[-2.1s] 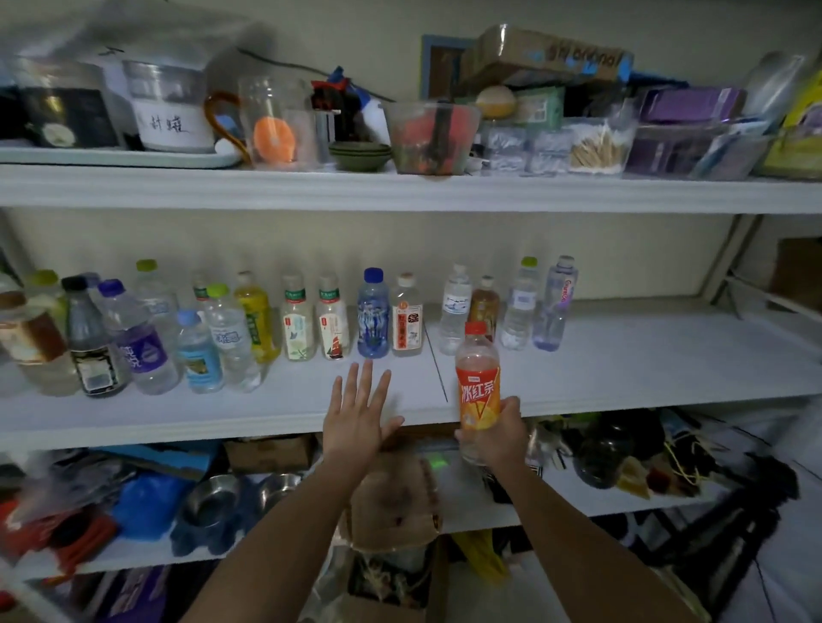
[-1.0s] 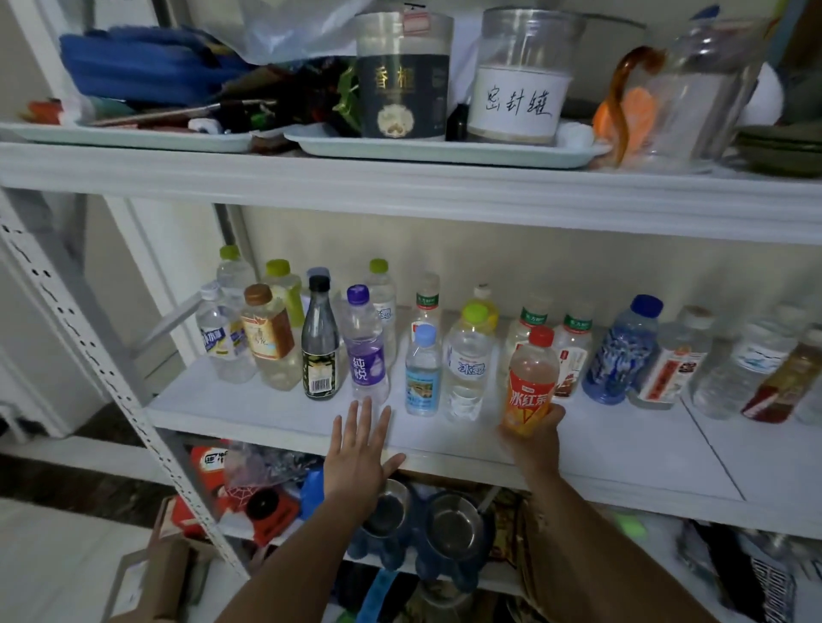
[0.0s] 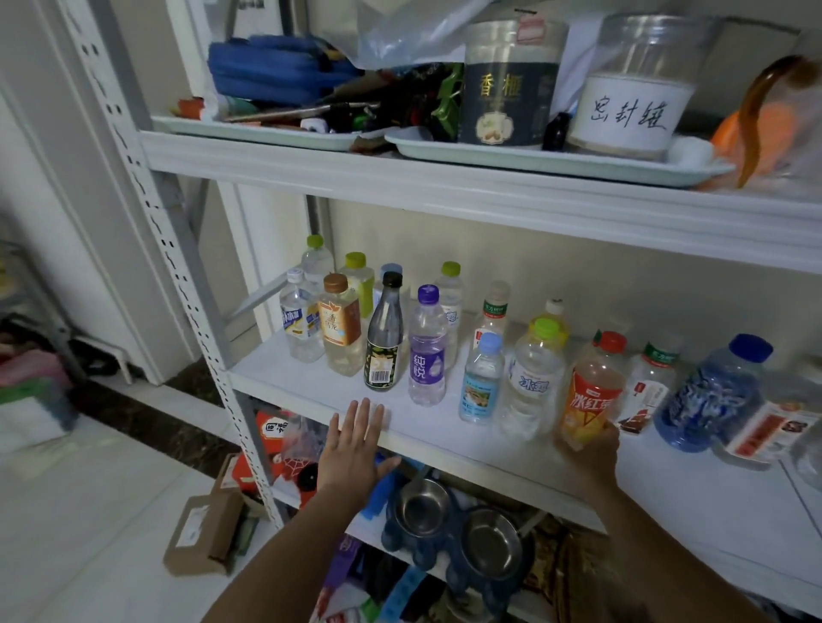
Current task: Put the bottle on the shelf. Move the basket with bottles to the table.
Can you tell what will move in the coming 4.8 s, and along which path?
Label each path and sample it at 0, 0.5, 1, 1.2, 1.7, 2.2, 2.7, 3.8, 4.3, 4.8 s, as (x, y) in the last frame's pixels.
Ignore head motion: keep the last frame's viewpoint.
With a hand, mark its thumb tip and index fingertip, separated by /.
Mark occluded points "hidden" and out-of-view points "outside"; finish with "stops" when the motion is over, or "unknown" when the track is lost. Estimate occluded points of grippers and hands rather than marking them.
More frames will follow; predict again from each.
left hand: (402, 452)/(378, 398) (367, 604)/(309, 521) outside outside unknown
right hand: (548, 432)/(586, 421) (522, 486)/(574, 447) outside/(284, 545) outside unknown

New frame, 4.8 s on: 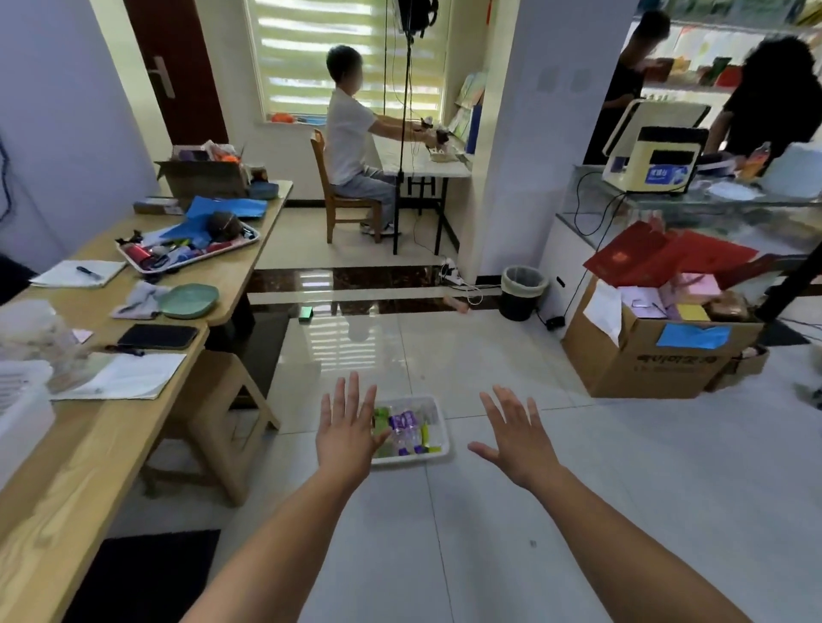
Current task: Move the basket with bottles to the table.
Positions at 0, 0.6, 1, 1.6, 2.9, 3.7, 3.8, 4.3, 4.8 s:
white plastic basket of bottles: (406, 432) (406, 432) (406, 432) (406, 432) (393, 381) (392, 324) (391, 341) (389, 455) outside
clear water bottle with lime cap and white label: hidden (365, 431) (365, 431) (365, 431) (352, 379) (329, 324) (323, 333) (293, 459) outside
water bottle with purple cap and purple label: (412, 430) (412, 430) (412, 430) (412, 430) (410, 375) (415, 312) (417, 333) (420, 440) outside
green tea bottle with green cap: (383, 432) (383, 432) (383, 432) (383, 432) (373, 377) (361, 323) (357, 337) (342, 459) outside
clear jasmine tea bottle with yellow cap: hidden (430, 428) (430, 428) (430, 428) (434, 375) (447, 314) (453, 339) (470, 443) outside
left hand: (390, 422)/(370, 379) (368, 350)/(356, 323) (361, 363)/(354, 358) (349, 421)/(354, 427) (342, 369)/(342, 371) (317, 309)/(314, 304) (311, 319)/(309, 314) (274, 444)/(270, 441) outside
right hand: (473, 422)/(493, 415) (434, 393)/(452, 360) (457, 363)/(460, 350) (442, 414)/(442, 418) (445, 371)/(445, 365) unknown

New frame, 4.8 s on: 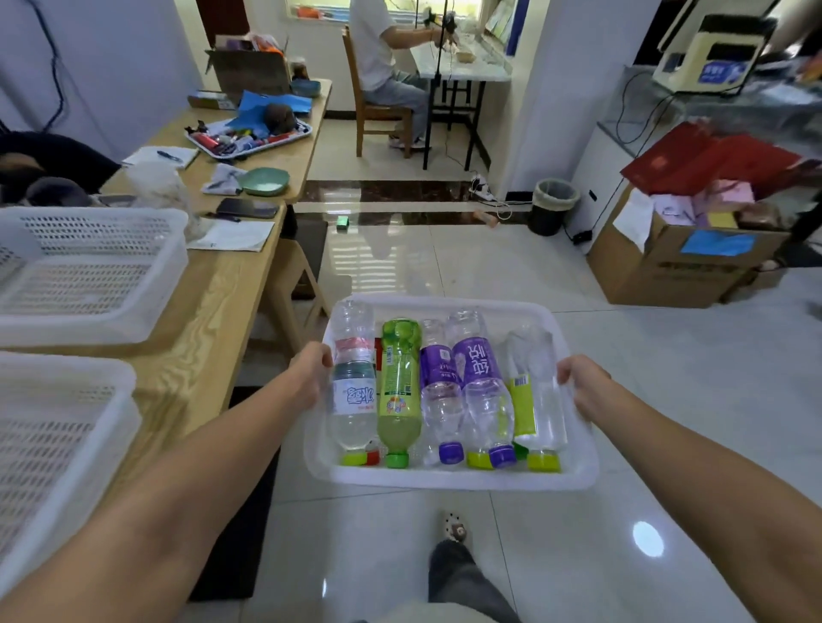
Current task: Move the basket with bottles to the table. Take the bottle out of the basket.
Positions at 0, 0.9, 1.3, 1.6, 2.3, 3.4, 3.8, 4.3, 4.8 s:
white plastic basket of bottles: (447, 394) outside outside outside outside outside outside stops
clear water bottle with lime cap and white label: (355, 383) outside outside outside outside outside outside outside outside
water bottle with purple cap and purple label: (483, 385) outside outside outside outside outside outside outside outside
green tea bottle with green cap: (399, 390) outside outside hidden outside outside outside stops
clear jasmine tea bottle with yellow cap: (534, 398) outside hidden hidden outside outside hidden hidden hidden
left hand: (334, 364)/(334, 360) outside outside outside outside outside outside outside outside
right hand: (556, 380)/(563, 376) outside outside outside outside outside outside outside outside

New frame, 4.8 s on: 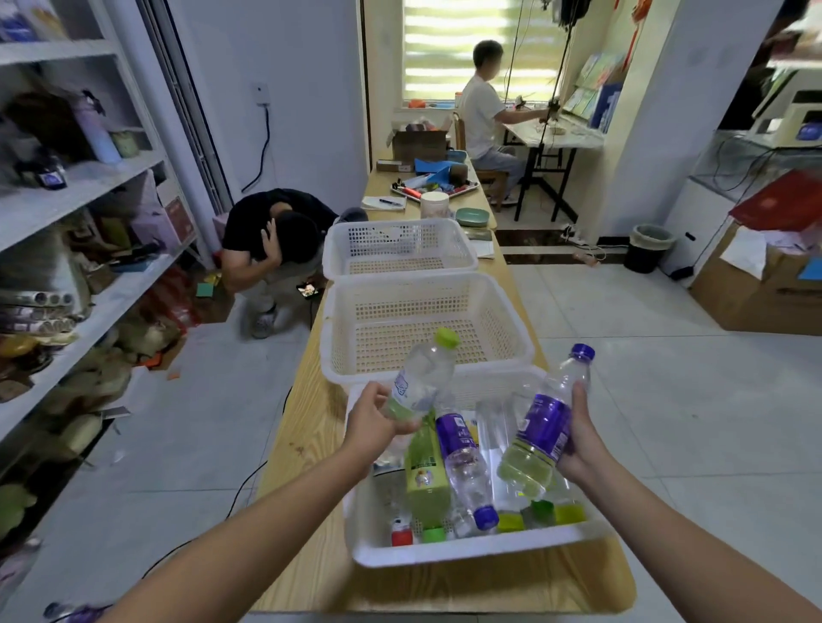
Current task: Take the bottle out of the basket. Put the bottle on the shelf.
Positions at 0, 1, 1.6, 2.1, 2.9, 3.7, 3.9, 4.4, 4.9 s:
clear water bottle with lime cap and white label: (421, 378) (506, 482) outside hidden hidden hidden hidden hidden hidden
water bottle with purple cap and purple label: (546, 423) (676, 570) hidden hidden hidden hidden hidden hidden hidden
left hand: (420, 428)/(397, 404) (525, 511)/(521, 502) unknown
right hand: (576, 375)/(538, 395) (677, 525)/(661, 522) unknown

